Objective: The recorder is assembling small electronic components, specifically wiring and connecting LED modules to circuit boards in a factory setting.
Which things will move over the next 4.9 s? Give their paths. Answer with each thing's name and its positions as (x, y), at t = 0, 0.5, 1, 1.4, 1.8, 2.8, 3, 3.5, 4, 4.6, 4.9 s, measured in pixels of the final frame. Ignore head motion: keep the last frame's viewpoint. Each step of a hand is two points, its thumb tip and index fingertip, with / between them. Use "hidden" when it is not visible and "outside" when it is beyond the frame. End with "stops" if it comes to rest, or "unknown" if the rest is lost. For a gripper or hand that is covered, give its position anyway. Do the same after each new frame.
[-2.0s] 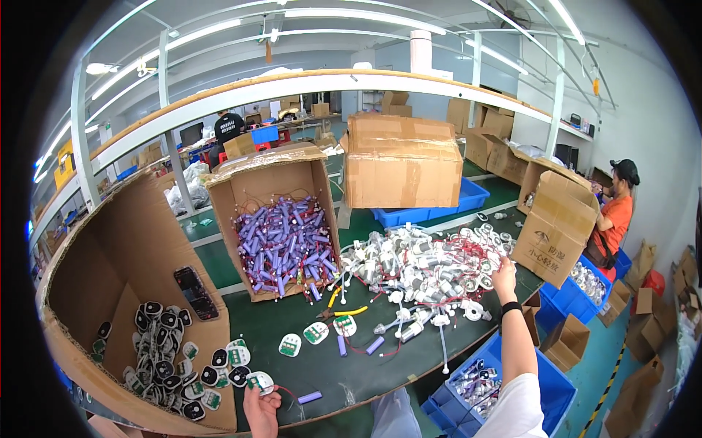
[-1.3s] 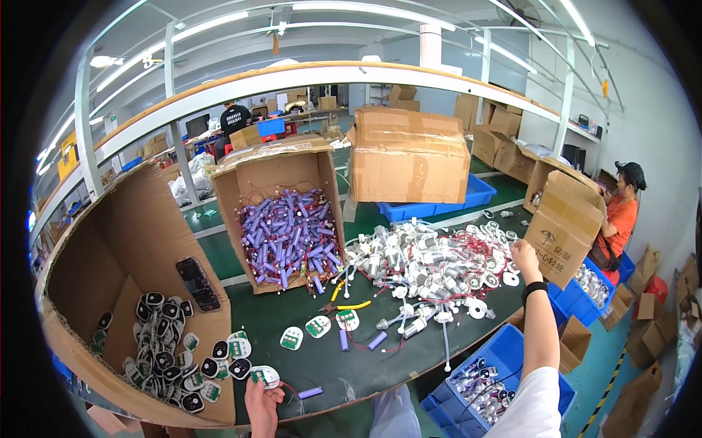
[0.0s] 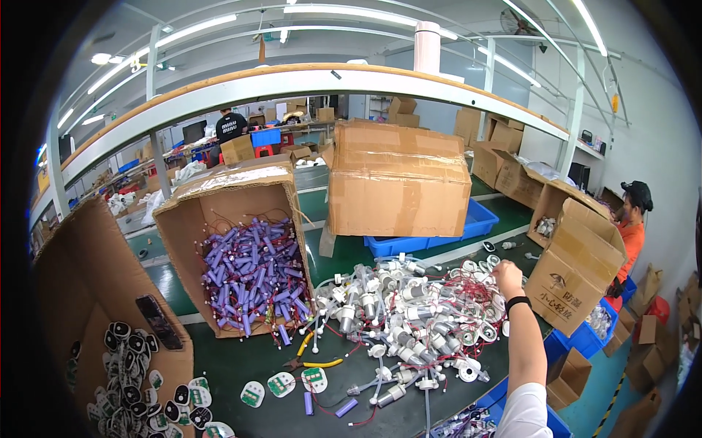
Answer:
white cap with green circuit board: (219, 430) (223, 428) (231, 427) (232, 426) (233, 428) (235, 431) (234, 433) stops
white LED ring with wires: hidden (500, 285) outside (292, 434) (267, 418) (282, 413) stops
left hand: (217, 437)/(221, 427) (222, 435)/(226, 425) (227, 430)/(219, 415) (228, 430)/(233, 419) (234, 434)/(238, 423) (238, 437)/(242, 431) outside/(242, 432) (240, 436)/(234, 419) (237, 437)/(238, 425) (232, 432)/(239, 428) (228, 432)/(239, 427)
right hand: (496, 273)/(496, 273) (517, 218)/(511, 219) (288, 393)/(288, 391) (233, 428)/(248, 429) (232, 416)/(233, 410) (248, 437)/(250, 435) outside/(253, 435) (241, 433)/(241, 433) (242, 435)/(239, 435) stops

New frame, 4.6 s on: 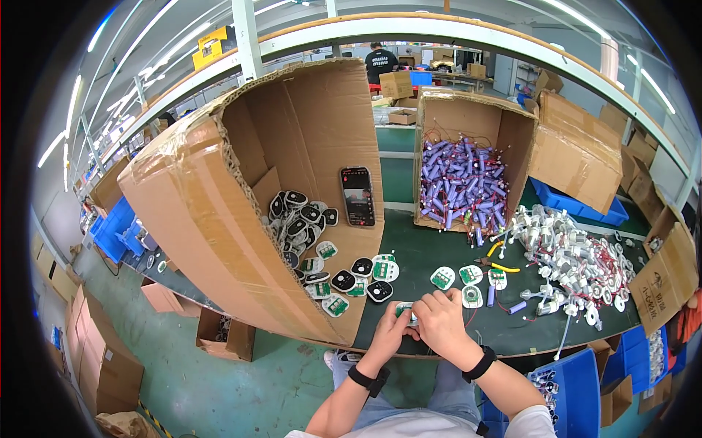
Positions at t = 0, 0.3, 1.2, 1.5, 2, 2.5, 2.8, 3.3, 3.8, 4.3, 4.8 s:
white cap with green circuit board: (407, 313) (409, 314) (407, 315) (407, 314) (406, 315) (411, 316) (412, 317) (411, 318) (415, 317) (420, 320) (419, 321)
white LED ring with wires: (471, 297) (471, 297) (471, 297) (471, 297) (471, 297) (471, 297) (471, 297) (471, 297) (462, 299) (453, 302) (471, 305)
right hand: (422, 314)/(420, 313) (424, 314)/(422, 313) (419, 317)/(424, 318) (421, 317)/(423, 316) (420, 319)/(423, 319) (423, 322)/(424, 316) (426, 320)/(424, 315) (419, 327)/(419, 317) (451, 300)/(458, 291) (470, 300)/(475, 298) (484, 310)/(483, 314)

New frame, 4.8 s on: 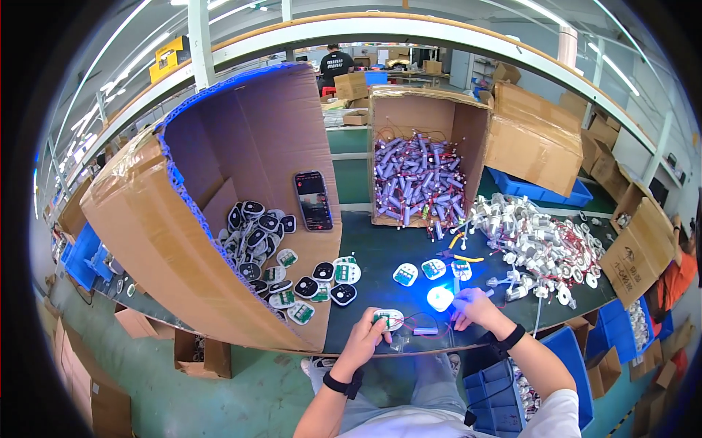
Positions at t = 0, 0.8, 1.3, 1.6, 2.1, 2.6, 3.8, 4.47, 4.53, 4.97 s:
white cap with green circuit board: (387, 320) (371, 311) (366, 311) (370, 311) (370, 312) (376, 309) (357, 308) (382, 315) stops
purple battery with wires: (424, 331) (424, 331) (424, 331) (424, 331) (424, 331) (424, 331) (424, 331) (393, 333) (392, 335) hidden
small pump motor with tube: hidden hidden hidden (492, 228) (545, 181) (535, 257) (471, 318) (446, 322) stops
left hand: (385, 319)/(389, 317) (364, 307)/(367, 303) (359, 307)/(361, 303) (362, 308)/(365, 303) (364, 309)/(366, 304) (376, 308)/(374, 301) (363, 308)/(360, 298) (381, 318)/(377, 300) (382, 319)/(377, 299) (386, 321)/(384, 302)
right hand: (453, 302)/(452, 307) (514, 268)/(522, 261) (482, 236)/(498, 216) (494, 228)/(496, 222) (568, 177)/(558, 178) (549, 218)/(540, 214) (414, 324)/(417, 321) (399, 329)/(395, 324) (396, 327)/(394, 322) (396, 323)/(398, 318)

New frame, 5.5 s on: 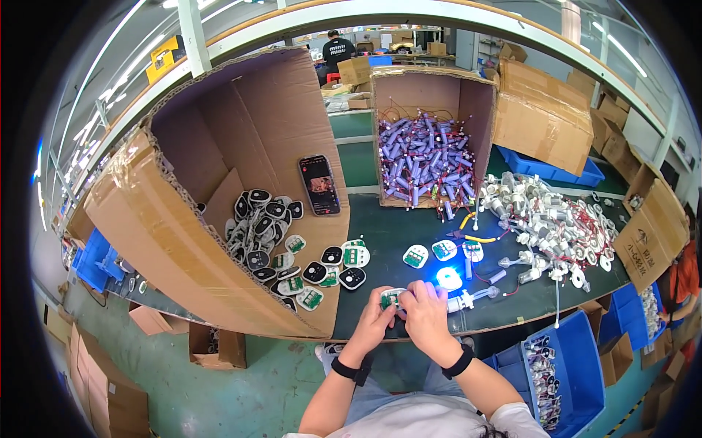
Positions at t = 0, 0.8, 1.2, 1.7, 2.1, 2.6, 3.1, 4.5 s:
small pump motor with tube: (457, 303) (457, 303) (457, 303) (457, 303) (457, 303) (438, 310) (442, 312) (444, 314)
right hand: (407, 308)/(405, 300) (400, 310)/(403, 298) (401, 307)/(399, 300) (400, 312)/(401, 301) (400, 308)/(400, 301) (439, 322)/(444, 303) (452, 321)/(448, 306) (457, 323)/(457, 303)

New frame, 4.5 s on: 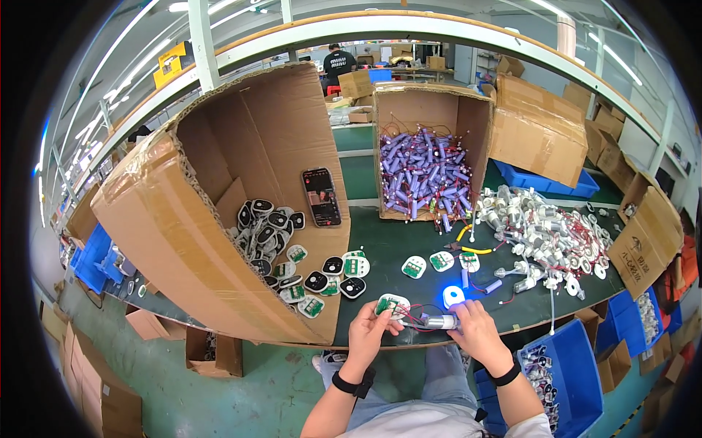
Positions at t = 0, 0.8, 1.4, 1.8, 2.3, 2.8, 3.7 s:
white cap with green circuit board: (393, 307) (411, 338) (417, 331) (423, 332) (471, 331) (473, 330) (507, 347)
small pump motor with tube: (442, 322) (414, 362) (432, 372) (451, 365) (469, 361) (483, 349) (491, 383)
left hand: (388, 312)/(390, 303) (405, 353)/(405, 329) (410, 342)/(411, 322) (420, 342)/(418, 326) (464, 339)/(467, 322) (467, 339)/(468, 320) (499, 357)/(505, 340)
right hand: (454, 331)/(455, 311) (398, 370)/(386, 352) (428, 353)/(408, 334) (461, 336)/(459, 329) (430, 380)/(426, 350) (487, 354)/(477, 344) (515, 365)/(485, 355)

